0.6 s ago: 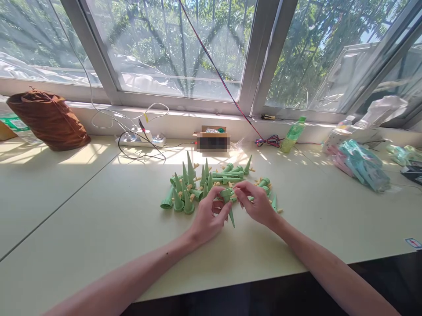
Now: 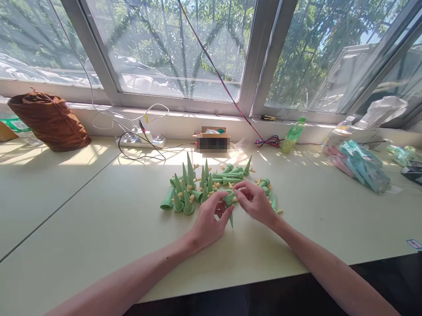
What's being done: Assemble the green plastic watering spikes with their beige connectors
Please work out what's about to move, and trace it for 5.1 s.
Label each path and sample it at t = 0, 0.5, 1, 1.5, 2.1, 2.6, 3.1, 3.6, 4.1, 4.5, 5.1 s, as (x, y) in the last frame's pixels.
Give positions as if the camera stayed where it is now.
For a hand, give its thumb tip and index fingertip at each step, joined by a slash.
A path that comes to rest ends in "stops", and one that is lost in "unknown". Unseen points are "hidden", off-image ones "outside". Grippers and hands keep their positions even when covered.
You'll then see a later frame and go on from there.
left hand: (234, 207)/(230, 199) (230, 200)/(224, 194) (233, 203)/(227, 198) (226, 196)/(222, 193) (228, 197)/(225, 197) (233, 205)/(231, 200) (228, 199)/(225, 194) (228, 199)/(225, 195) (230, 202)/(226, 197) (226, 194)/(221, 193) (226, 194)/(223, 197)
right hand: (234, 191)/(235, 194) (233, 197)/(231, 195) (234, 195)/(241, 207) (232, 201)/(229, 192) (232, 199)/(232, 198) (235, 193)/(247, 205) (233, 198)/(230, 192) (232, 197)/(230, 195) (234, 195)/(242, 208) (230, 202)/(229, 195) (230, 200)/(230, 197)

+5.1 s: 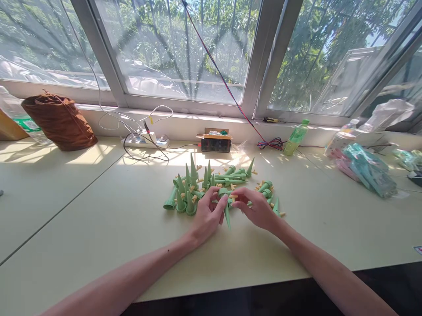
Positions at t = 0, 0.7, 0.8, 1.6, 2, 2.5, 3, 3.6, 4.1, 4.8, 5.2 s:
green watering spike with beige connector: (226, 209) (232, 215) (232, 215) (234, 213) (234, 213) (231, 209) (229, 212) (229, 212) (230, 211) (228, 208) (226, 208)
left hand: (228, 195)/(225, 198) (235, 204)/(230, 199) (235, 205)/(231, 200) (235, 204)/(231, 198) (236, 207)/(232, 199) (232, 201)/(228, 197) (229, 196)/(226, 202) (231, 202)/(227, 196) (230, 201)/(228, 196) (226, 197)/(224, 191) (227, 195)/(224, 192)
right hand: (233, 202)/(232, 198) (237, 194)/(245, 208) (237, 194)/(246, 208) (238, 191)/(247, 206) (238, 192)/(247, 207) (235, 196)/(236, 199) (234, 201)/(233, 201) (235, 200)/(243, 209) (237, 196)/(243, 208) (233, 200)/(233, 196) (233, 198)/(232, 196)

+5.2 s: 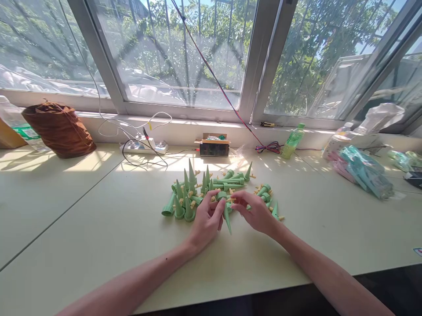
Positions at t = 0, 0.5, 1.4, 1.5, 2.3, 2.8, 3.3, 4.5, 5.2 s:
left hand: (226, 200)/(223, 197) (230, 207)/(228, 202) (231, 207)/(229, 201) (232, 208)/(230, 201) (229, 202)/(225, 199) stops
right hand: (232, 203)/(231, 201) (236, 200)/(241, 209) (236, 198)/(235, 203) (235, 197)/(236, 203) (231, 205)/(230, 202) (231, 204)/(229, 208) (232, 203)/(237, 214) (231, 207)/(230, 202) (232, 205)/(233, 204)

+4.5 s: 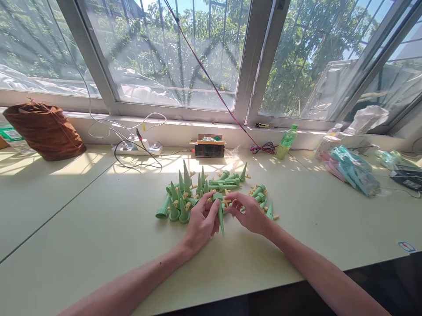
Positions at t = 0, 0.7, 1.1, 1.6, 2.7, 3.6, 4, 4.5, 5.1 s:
green watering spike with beige connector: (220, 213) (222, 214) (224, 217) (224, 216) (226, 216) (224, 208) (225, 213) (226, 207) (227, 205)
left hand: (221, 200)/(220, 196) (223, 203)/(222, 201) (225, 208)/(224, 201) (224, 206)/(222, 200) (226, 209)/(227, 202) (216, 199)/(225, 227) (219, 205)/(223, 230) (225, 210)/(229, 216) (229, 212)/(231, 203)
right hand: (226, 208)/(225, 203) (227, 206)/(229, 205) (229, 203)/(236, 211) (231, 199)/(236, 210) (231, 197)/(239, 213) (234, 201)/(237, 210) (235, 204)/(237, 212) (235, 202)/(240, 213) (234, 196)/(246, 210)

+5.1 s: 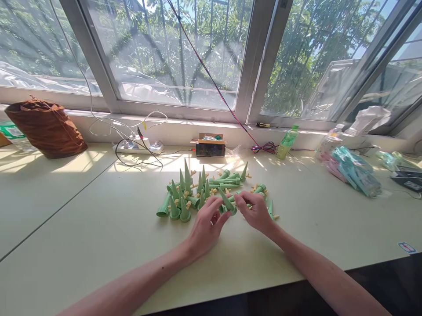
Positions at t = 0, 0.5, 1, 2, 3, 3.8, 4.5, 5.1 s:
green watering spike with beige connector: (228, 205) (227, 207) (231, 210) (233, 199) (227, 205) (230, 201) (232, 215) (226, 204)
left hand: (230, 211)/(232, 202) (224, 202)/(226, 222) (229, 205)/(226, 219) (222, 202)/(226, 210) (228, 207)/(227, 218) (222, 200)/(223, 214) (231, 210)/(224, 214) (231, 212)/(227, 203)
right hand: (235, 195)/(246, 210) (236, 198)/(238, 207) (237, 197)/(241, 208) (243, 192)/(245, 206) (235, 200)/(241, 211) (239, 194)/(241, 205) (235, 198)/(240, 210) (235, 196)/(243, 212)

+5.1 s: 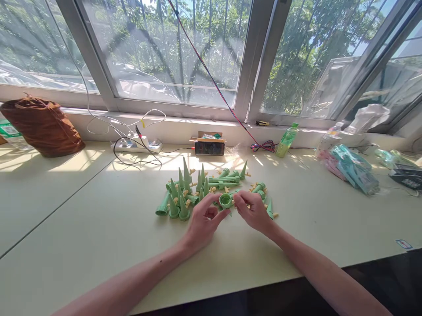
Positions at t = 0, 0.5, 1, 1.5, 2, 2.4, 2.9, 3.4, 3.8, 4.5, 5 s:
green watering spike with beige connector: (226, 202) (225, 204) (226, 201) (226, 199) (228, 198) (230, 200) (227, 203) (228, 210) (231, 212) (229, 200) (225, 203)
left hand: (230, 210)/(226, 201) (216, 198)/(219, 213) (221, 201)/(223, 208) (224, 204)/(223, 204) (229, 210)/(228, 201) (230, 212)/(230, 202) (220, 198)/(223, 215) (227, 204)/(220, 215) (233, 210)/(226, 215) (221, 197)/(222, 212) (223, 200)/(220, 215)
right hand: (234, 194)/(242, 210) (234, 197)/(235, 205) (233, 199)/(234, 205) (234, 197)/(237, 206) (235, 193)/(245, 208) (235, 192)/(245, 210) (235, 195)/(238, 206) (234, 197)/(240, 209) (235, 194)/(243, 210) (238, 193)/(243, 208) (232, 202)/(236, 212)

